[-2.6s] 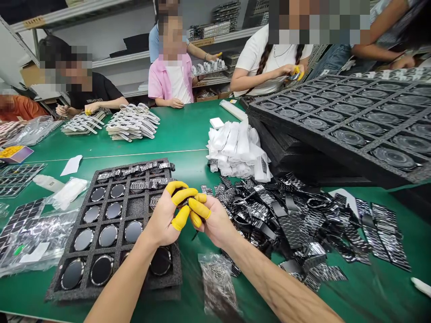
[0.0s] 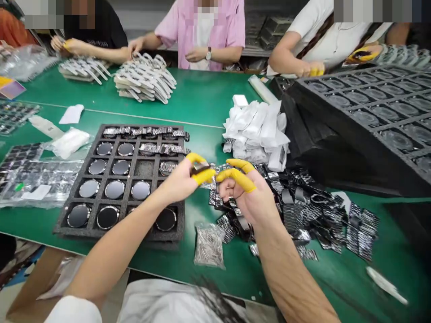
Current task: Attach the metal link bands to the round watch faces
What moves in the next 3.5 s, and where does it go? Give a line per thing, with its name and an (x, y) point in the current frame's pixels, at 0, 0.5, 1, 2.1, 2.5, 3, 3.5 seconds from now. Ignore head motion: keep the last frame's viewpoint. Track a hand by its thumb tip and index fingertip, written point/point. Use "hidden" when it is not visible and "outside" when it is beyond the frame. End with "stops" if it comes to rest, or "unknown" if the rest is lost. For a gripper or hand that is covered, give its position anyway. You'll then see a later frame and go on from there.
round black watch with metal link band: (200, 169) (180, 157) (183, 157) (198, 170) (199, 170) (202, 176) (189, 162)
left hand: (215, 172)/(206, 167) (202, 152)/(194, 158) (206, 159)/(201, 156) (189, 177)/(200, 155) (188, 176)/(199, 155) (211, 182)/(215, 166) (205, 164)/(203, 158)
right hand: (227, 175)/(225, 170) (212, 240)/(213, 242) unknown

